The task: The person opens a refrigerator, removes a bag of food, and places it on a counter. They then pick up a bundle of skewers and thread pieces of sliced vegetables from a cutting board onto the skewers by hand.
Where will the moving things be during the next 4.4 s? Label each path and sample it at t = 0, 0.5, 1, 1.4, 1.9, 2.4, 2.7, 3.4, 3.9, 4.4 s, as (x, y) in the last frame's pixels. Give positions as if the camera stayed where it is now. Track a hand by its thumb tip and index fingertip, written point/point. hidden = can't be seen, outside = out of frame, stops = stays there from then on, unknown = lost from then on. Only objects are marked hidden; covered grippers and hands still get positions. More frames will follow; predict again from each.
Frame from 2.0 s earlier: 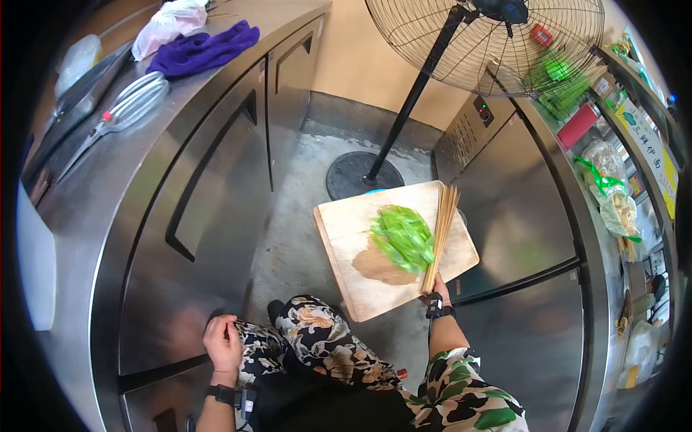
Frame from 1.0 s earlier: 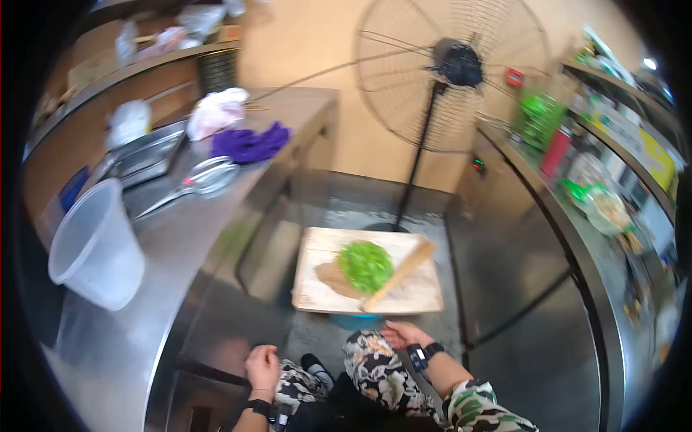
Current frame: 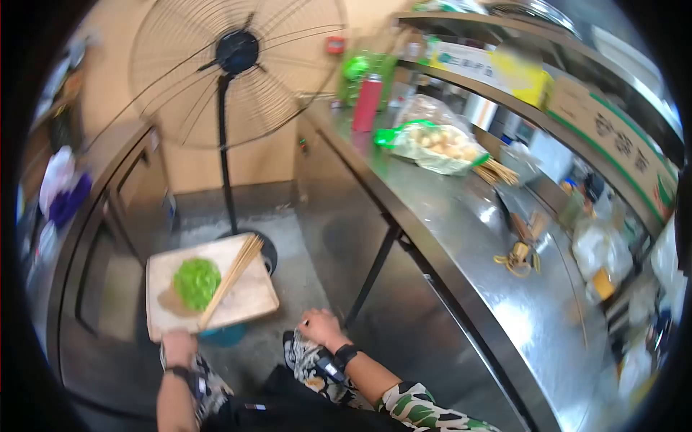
white plastic bag of pink food: (57, 178) (57, 178) (57, 178) (57, 178) (57, 178) (57, 178) (57, 178) (57, 178) (63, 170) (76, 175)
left hand: (192, 337)/(187, 339) (189, 353)/(187, 350) (181, 354)/(177, 355) (230, 390)/(226, 389) (227, 413)/(230, 399) (100, 218)/(100, 199) (59, 222)/(60, 213) (57, 179)/(51, 184) (53, 192)/(52, 191) (71, 167)/(65, 160)
right hand: (301, 327)/(306, 322) (280, 334)/(286, 327) (232, 337)/(237, 332) (239, 335)/(243, 330) (246, 344)/(249, 336) (231, 350)/(230, 344) (214, 346)/(213, 339) (207, 339)/(206, 332) stops

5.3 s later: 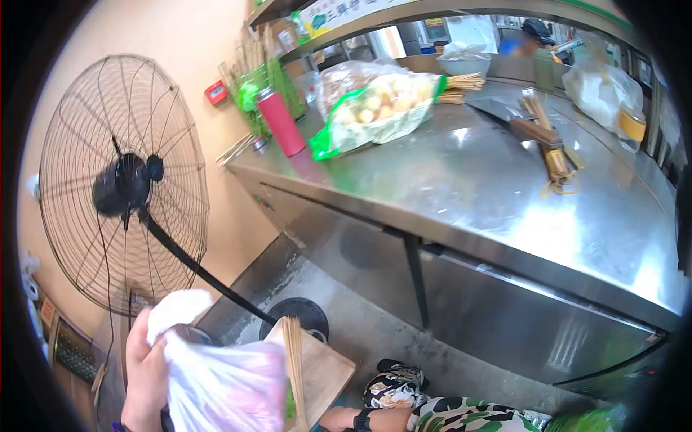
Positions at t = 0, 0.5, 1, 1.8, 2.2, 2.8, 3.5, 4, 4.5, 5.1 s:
wooden cutting board: (308, 373) (308, 373) (308, 373) (303, 398) (311, 390) stops
bundle of bamboo skewers: (294, 373) (294, 373) (294, 373) (294, 373) (294, 373) (294, 373) (336, 364) (343, 364) (351, 417) outside
white plastic bag of pink food: (222, 378) (466, 141) stops
left hand: (157, 335)/(154, 305) (378, 231)/(387, 173) (312, 423)/(319, 419) outside outside (325, 429)/(338, 426) outside/(283, 430) outside/(283, 430) outside/(279, 427) outside/(287, 427)
right hand: (335, 427)/(332, 425) (359, 417)/(356, 414) (384, 428)/(383, 425) (341, 401)/(347, 406) (341, 399)/(346, 403) (349, 390)/(351, 399) (330, 399)/(335, 387) (330, 385)/(334, 385) outside outside

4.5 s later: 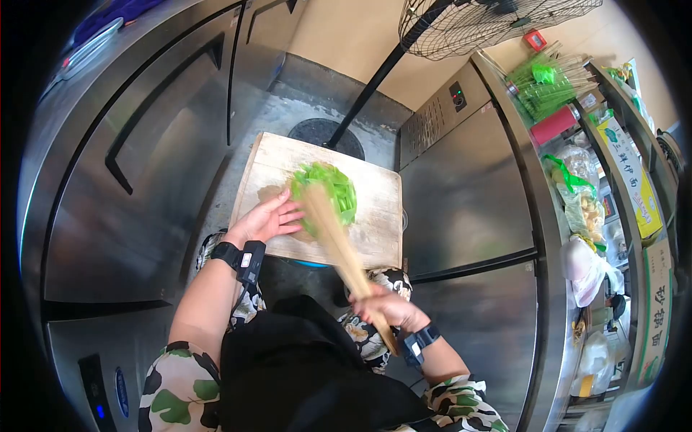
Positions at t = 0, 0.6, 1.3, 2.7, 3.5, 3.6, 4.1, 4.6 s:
bundle of bamboo skewers: (348, 267) (328, 286) (383, 222) (376, 263) (359, 266) (358, 267) (354, 269) (350, 270)
green vegetable slice: hidden hidden hidden (288, 206) (291, 186) (288, 185) (288, 190) (290, 184)
left hand: (287, 194)/(297, 198) (294, 206)/(303, 208) (303, 202)/(297, 186) (285, 199)/(284, 198) (289, 192)/(288, 188) (285, 191)/(283, 187) (289, 191)/(284, 185) (291, 189)/(291, 187)
right hand: (359, 304)/(354, 298) (302, 262)/(298, 263) (377, 185)/(366, 179) (367, 227)/(359, 225) (337, 233)/(336, 228) (336, 233)/(334, 228) (331, 236)/(331, 232) (325, 238)/(326, 234)

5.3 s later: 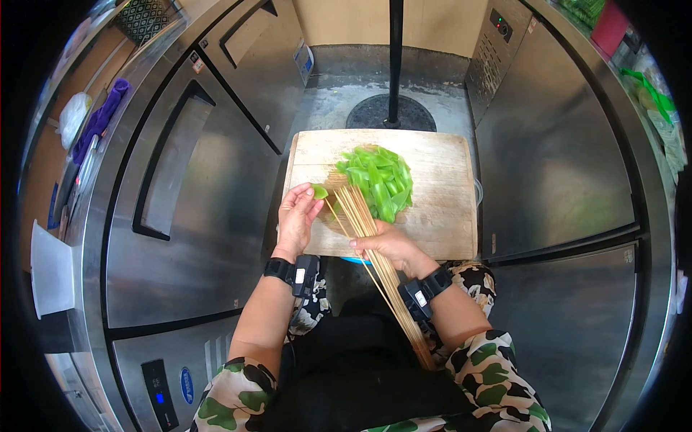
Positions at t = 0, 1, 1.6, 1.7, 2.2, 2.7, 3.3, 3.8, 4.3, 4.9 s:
green vegetable slice: (319, 192) (321, 198) (323, 203) (326, 203) (341, 210) (333, 206) (334, 207) (353, 219) stops
green vegetable slice: hidden hidden hidden hidden hidden hidden hidden hidden (337, 203) (323, 190)
left hand: (311, 191)/(310, 185) (317, 195)/(316, 188) (319, 197)/(319, 192) (321, 198)/(323, 193) (337, 210)/(341, 206) (325, 200)/(329, 193) (330, 201)/(324, 197) (349, 218)/(345, 214) (340, 213)/(331, 205) (322, 199)/(320, 196)
right hand: (351, 243)/(356, 237) (351, 246)/(350, 236) (351, 247)/(351, 236) (351, 247)/(351, 236) (354, 243)/(353, 231) (352, 243)/(354, 234) (353, 242)/(354, 233) (367, 238)/(367, 220) (381, 241)/(378, 223) (373, 243)/(371, 230)

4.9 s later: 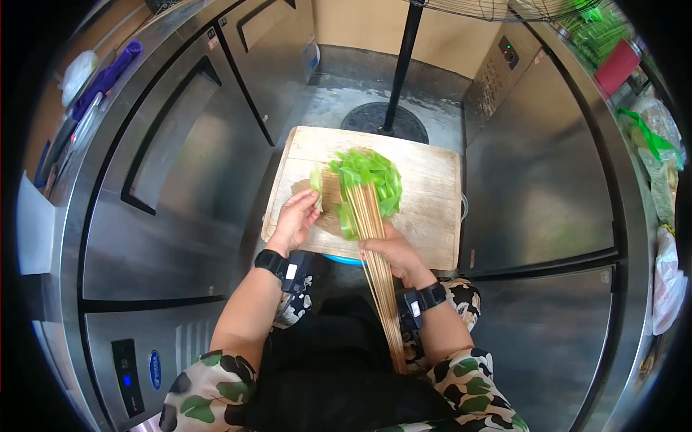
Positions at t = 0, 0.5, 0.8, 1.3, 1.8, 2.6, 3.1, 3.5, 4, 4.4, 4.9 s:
bundle of bamboo skewers: (381, 278) (370, 276) (368, 277) (372, 273) (377, 275) (362, 274) (362, 273) (363, 275) stops
green vegetable slice: (346, 221) (329, 223) (328, 226) (336, 226) (337, 235) (330, 236) stops
green vegetable slice: (317, 186) (306, 184) (309, 197) (334, 215) (312, 191) (304, 187) (304, 190) (315, 199) stops
left hand: (315, 194)/(313, 191) (300, 189)/(302, 186) (309, 191)/(309, 183) (333, 213)/(333, 206) (309, 190)/(308, 186) (302, 190)/(300, 186) (304, 190)/(303, 184) (309, 194)/(314, 193) (309, 194)/(310, 188) (308, 193)/(310, 189) (313, 194)/(310, 190)
right hand: (361, 242)/(360, 230) (342, 241)/(344, 225) (341, 242)/(343, 228) (347, 236)/(348, 223) (349, 245)/(350, 236) (333, 250)/(336, 241) (334, 249)/(334, 239) (334, 249)/(333, 233) stops

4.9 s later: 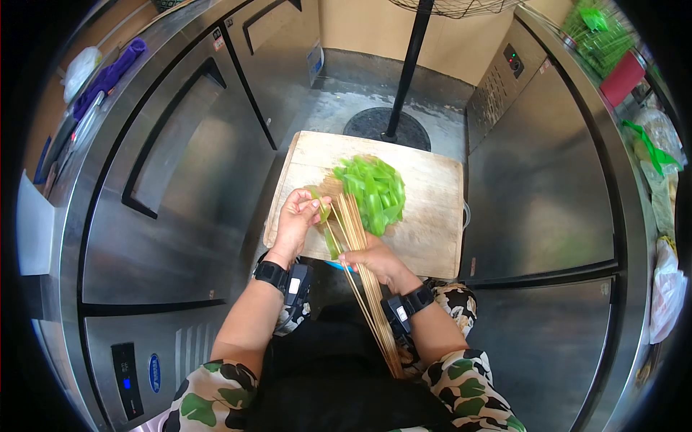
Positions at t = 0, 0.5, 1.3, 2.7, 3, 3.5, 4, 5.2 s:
bundle of bamboo skewers: (370, 285) (377, 287) (383, 285) (384, 281) (376, 285) (368, 285) stops
green vegetable slice: (332, 244) (341, 247) (348, 248) (348, 243) (346, 244) (332, 243) (331, 243) (326, 250)
green vegetable slice: (320, 205) (335, 220) (354, 231) (353, 224) (340, 225) (324, 223) (322, 225) (322, 233)
green vegetable slice: hidden hidden hidden (336, 212) (309, 195) (307, 196) (302, 195) (312, 204)
left hand: (317, 202)/(314, 197) (333, 215)/(328, 213) (350, 227)/(345, 228) (330, 211)/(329, 203) (304, 198)/(303, 193) (303, 200)/(302, 194) (302, 195)/(300, 190) (309, 197)/(312, 194)
right hand: (342, 259)/(339, 238) (349, 258)/(349, 243) (365, 252)/(363, 240) (370, 253)/(366, 234) (358, 255)/(355, 239) (345, 252)/(343, 241) (342, 252)/(342, 239) (339, 260)/(339, 242)

